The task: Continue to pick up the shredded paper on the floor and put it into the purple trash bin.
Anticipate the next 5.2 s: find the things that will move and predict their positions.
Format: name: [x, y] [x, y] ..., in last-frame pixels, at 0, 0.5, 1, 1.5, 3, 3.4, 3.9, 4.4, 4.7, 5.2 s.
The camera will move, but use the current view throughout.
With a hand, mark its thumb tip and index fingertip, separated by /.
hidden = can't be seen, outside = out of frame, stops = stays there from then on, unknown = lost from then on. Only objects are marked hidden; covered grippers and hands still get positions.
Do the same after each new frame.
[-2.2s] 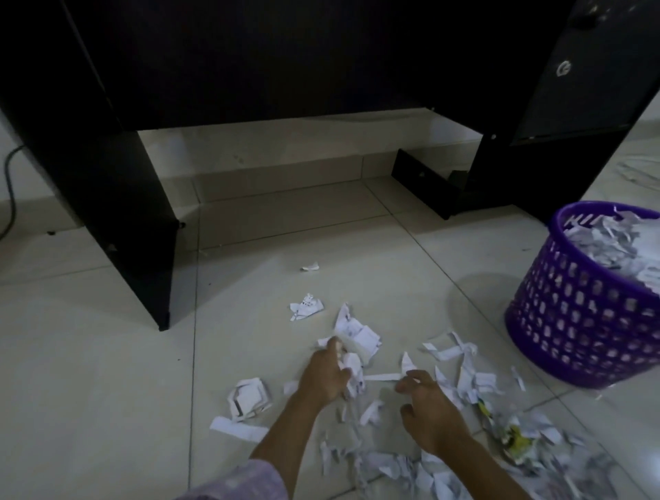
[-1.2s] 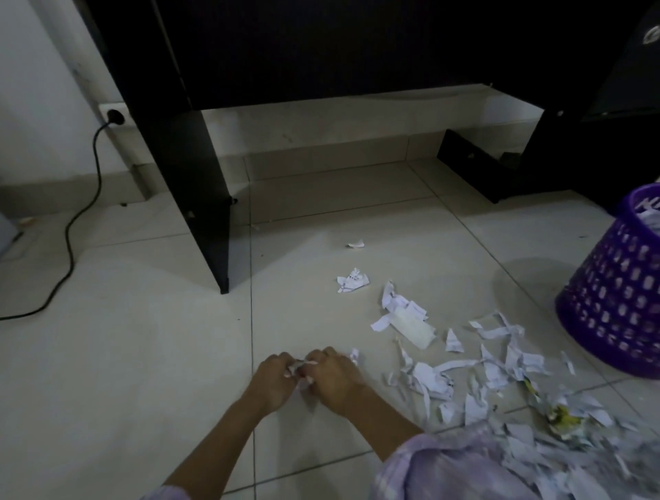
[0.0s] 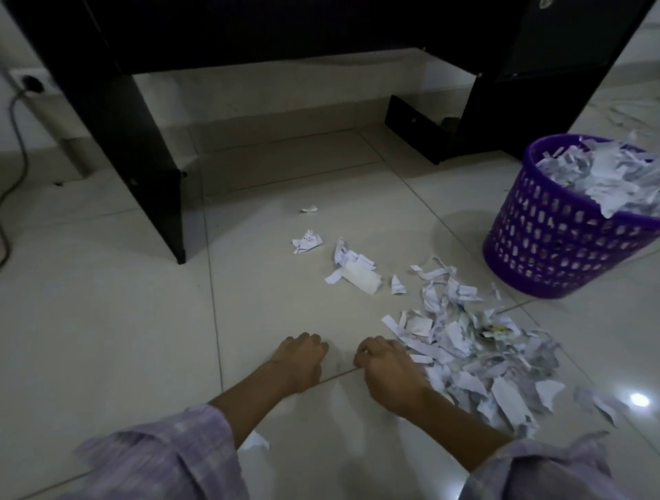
crumpled printed paper scrap: [307, 242] [307, 242] [307, 242] [307, 242] [301, 228] [325, 251] [403, 306] hidden hidden hidden
clump of flat white paper pieces: [355, 269] [355, 269] [355, 269] [360, 298] hidden hidden hidden hidden hidden hidden
left hand: [317, 356]/[319, 343] [271, 351]/[278, 339] [320, 298]/[317, 287] [321, 281]/[317, 270] [283, 245]/[280, 232] [297, 250]/[295, 242] [369, 286]/[369, 273] [428, 305]/[425, 289] [451, 304]/[447, 284] [465, 327]/[472, 329]
right hand: [380, 396]/[363, 379] [310, 453]/[292, 451] [385, 318]/[383, 312] [325, 271]/[324, 249] [296, 230]/[298, 213] [330, 248]/[319, 239] [416, 319]/[405, 307] [480, 317]/[478, 295] [516, 347]/[561, 347] [462, 333]/[502, 325]

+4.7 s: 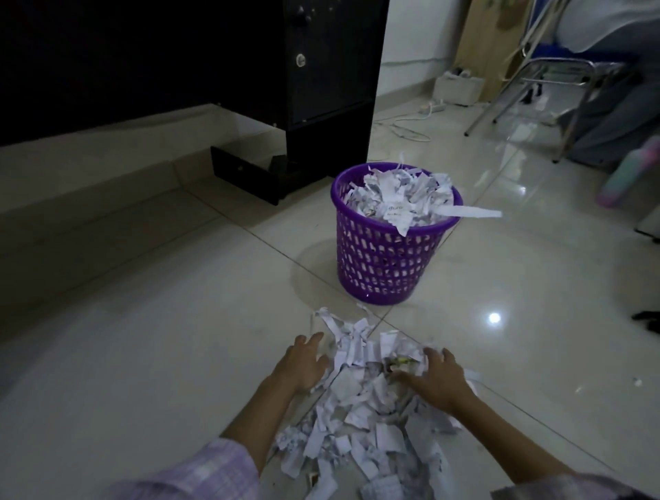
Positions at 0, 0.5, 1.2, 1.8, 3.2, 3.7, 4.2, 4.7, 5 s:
large bunch of shredded paper with yellow scraps: [369, 371] [365, 355] [369, 360] [396, 346] [407, 173] [379, 189] [384, 197] [391, 211] [393, 215]
left hand: [327, 352]/[319, 330] [347, 367]/[355, 364] [356, 336]/[344, 329] [390, 347]/[389, 348] [393, 163]/[393, 155] [374, 184]/[370, 193] [379, 213]/[381, 204] [374, 214]/[372, 217] [375, 215]/[373, 212]
right hand: [391, 370]/[425, 347] [343, 381]/[377, 348] [379, 370]/[381, 357] [392, 339]/[396, 331] [416, 162]/[421, 134] [390, 194]/[384, 171] [384, 211]/[381, 210] [389, 221]/[391, 189] [402, 231]/[400, 191]

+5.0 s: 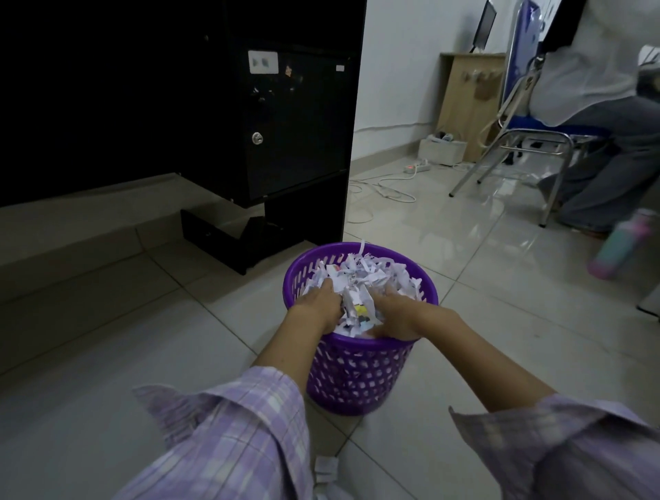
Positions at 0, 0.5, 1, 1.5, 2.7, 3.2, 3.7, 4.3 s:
bunch of white shredded paper: [327, 476] [327, 476] [327, 476] [327, 476] [327, 476] [327, 476] [327, 476] outside
left hand: [334, 307]/[333, 301] [337, 318]/[335, 312] [338, 320]/[337, 309] [349, 296]/[346, 273] [250, 478]/[253, 449] [242, 475]/[241, 445] outside outside
right hand: [363, 332]/[362, 280] [367, 334]/[364, 314] [364, 336]/[358, 318] [361, 326]/[360, 272] [326, 486]/[343, 464] [250, 461]/[252, 441] outside outside

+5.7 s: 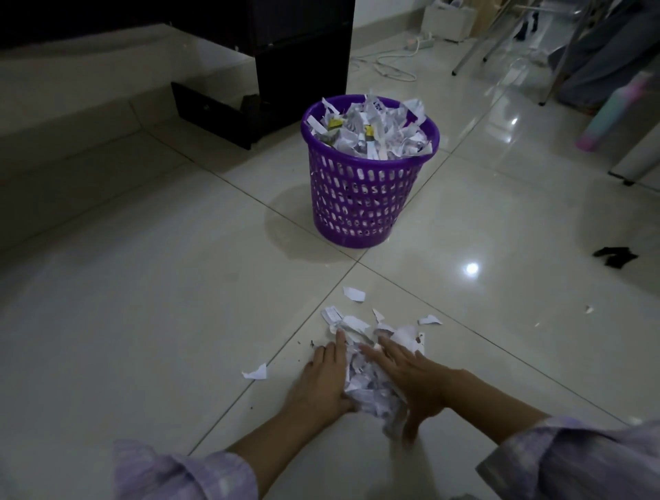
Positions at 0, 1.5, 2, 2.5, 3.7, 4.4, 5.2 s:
bunch of white shredded paper: [366, 376] [341, 293] [342, 263] [364, 143] [363, 145] [359, 140] [369, 130]
left hand: [370, 401]/[340, 325] [346, 275]/[353, 286] [344, 250]/[354, 261] [368, 102]/[374, 129] [348, 148]/[344, 159] [351, 142]/[346, 138] [363, 133]/[358, 120]
right hand: [396, 434]/[361, 340] [341, 298]/[343, 295] [322, 285]/[326, 250] [355, 137]/[351, 112] [377, 138]/[360, 123] [358, 163]/[356, 168] [380, 108]/[367, 105]

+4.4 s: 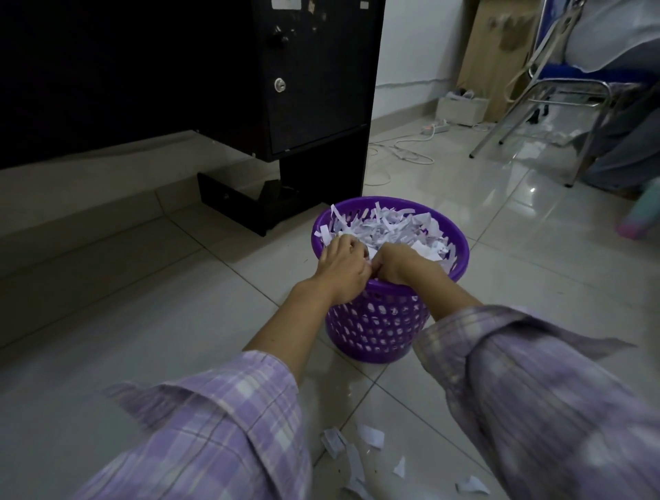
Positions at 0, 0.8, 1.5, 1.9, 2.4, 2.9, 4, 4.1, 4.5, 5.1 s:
bunch of white shredded paper: [376, 245] [387, 239] stops
small bunch of paper scraps with brown-stained piece: [356, 464] [356, 464] [356, 464] [356, 464] outside [339, 471] [324, 468] [319, 468] [327, 499] [327, 499]
left hand: [367, 256]/[362, 247] [381, 250]/[375, 232] [364, 246]/[364, 242] [354, 428]/[356, 422] outside/[245, 481] outside/[260, 490] [302, 478]/[294, 454] [302, 478]/[302, 457] [302, 479]/[309, 452] [313, 493]/[318, 498]
right hand: [375, 273]/[373, 277] [400, 222]/[385, 216] [451, 225]/[433, 225] [488, 453]/[473, 442] outside/[405, 489] [353, 492]/[350, 435] [324, 433]/[308, 421] [311, 471]/[307, 425] outside/[307, 443] outside

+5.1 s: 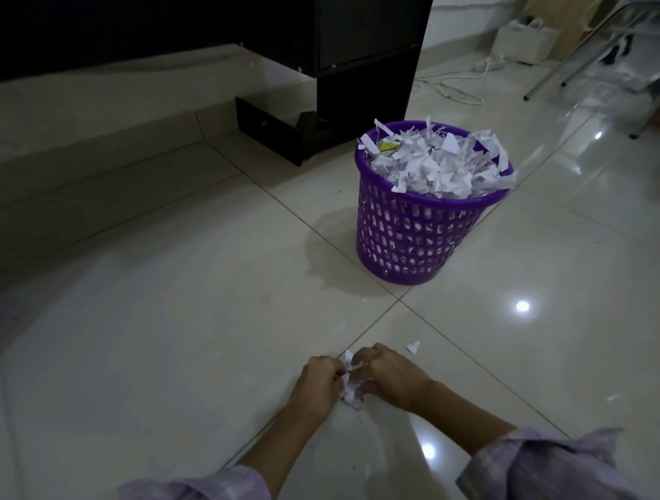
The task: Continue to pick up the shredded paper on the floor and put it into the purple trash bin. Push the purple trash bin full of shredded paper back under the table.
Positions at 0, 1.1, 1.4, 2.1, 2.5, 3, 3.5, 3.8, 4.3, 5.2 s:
small bunch of paper scraps with brown-stained piece: [352, 379] [410, 223] [429, 131] [431, 121] [432, 153] stops
few tiny paper scraps: hidden [363, 386] [363, 386] [363, 386] [363, 386] [363, 386] [357, 389] [357, 384] [357, 383] [455, 127]
left hand: [340, 375]/[343, 379] [395, 231]/[391, 224] [416, 135]/[419, 141] [412, 131]/[414, 120] [395, 150]/[400, 156] [338, 346]/[345, 344] [324, 388]/[336, 383] [327, 379]/[336, 378] [323, 367]/[327, 372] [356, 164]/[359, 162]
right hand: [359, 390]/[350, 383] [411, 226]/[407, 221] [433, 126]/[430, 123] [436, 107]/[441, 108] [458, 158]/[446, 159] [423, 344]/[419, 331] [358, 394]/[360, 384] [352, 381]/[359, 377] [367, 381]/[363, 384] [450, 135]/[454, 133]

